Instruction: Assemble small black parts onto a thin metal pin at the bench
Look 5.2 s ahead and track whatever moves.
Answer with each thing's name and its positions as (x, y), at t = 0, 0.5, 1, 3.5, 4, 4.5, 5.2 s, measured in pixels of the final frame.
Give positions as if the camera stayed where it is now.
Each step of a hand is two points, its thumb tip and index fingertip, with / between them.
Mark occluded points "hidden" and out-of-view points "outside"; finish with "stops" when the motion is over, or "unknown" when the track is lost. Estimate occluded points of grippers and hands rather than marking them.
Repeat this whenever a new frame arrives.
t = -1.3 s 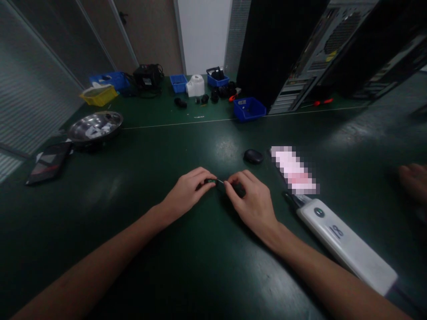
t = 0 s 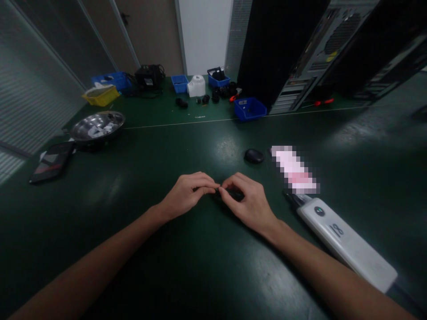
small black part: (213, 191) (214, 187) (209, 190) hidden hidden (108, 175) (209, 182)
right hand: (223, 189)/(223, 191) (227, 185)/(229, 187) (229, 185)/(231, 187) (227, 187)/(229, 189) stops

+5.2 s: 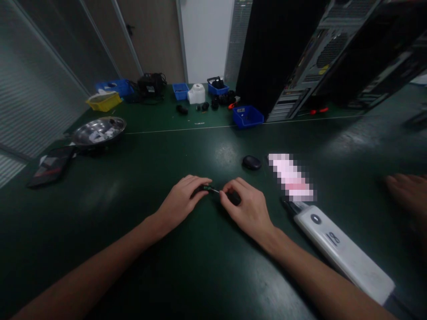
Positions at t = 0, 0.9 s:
small black part: (207, 188) (209, 198)
left hand: (207, 193)/(212, 185) (205, 199)/(217, 194)

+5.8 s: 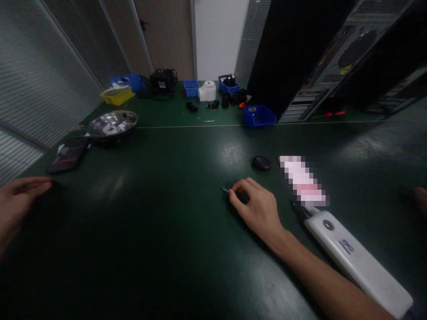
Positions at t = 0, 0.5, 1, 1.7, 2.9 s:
black tool with thin metal pin: (241, 196) (241, 196) (241, 196) (242, 194) (235, 204)
small black part: hidden hidden (107, 177) (214, 191) (218, 198)
right hand: (233, 192)/(234, 194) (233, 192)/(234, 194) (233, 192)/(234, 194) (234, 190)/(235, 194) (226, 200)/(225, 200)

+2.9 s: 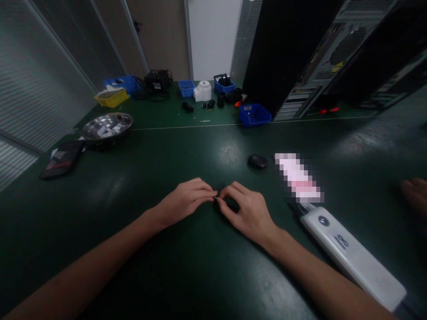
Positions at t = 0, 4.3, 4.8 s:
black tool with thin metal pin: (231, 204) (237, 195) (237, 194)
right hand: (221, 200)/(221, 200) (231, 191)/(232, 194) (231, 191)/(232, 194)

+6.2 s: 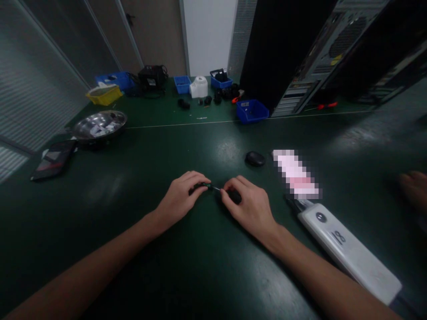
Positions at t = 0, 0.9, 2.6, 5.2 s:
small black part: (204, 186) (212, 192) hidden hidden

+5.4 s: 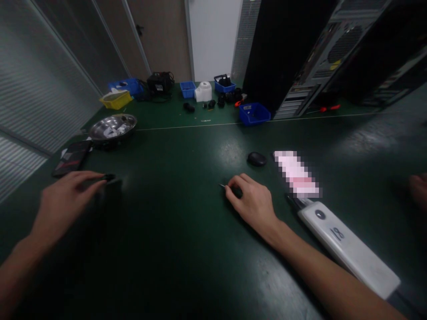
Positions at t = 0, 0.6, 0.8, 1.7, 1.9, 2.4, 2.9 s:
small black part: hidden (209, 182) (210, 182) (215, 189) (215, 188) (217, 185) (216, 184)

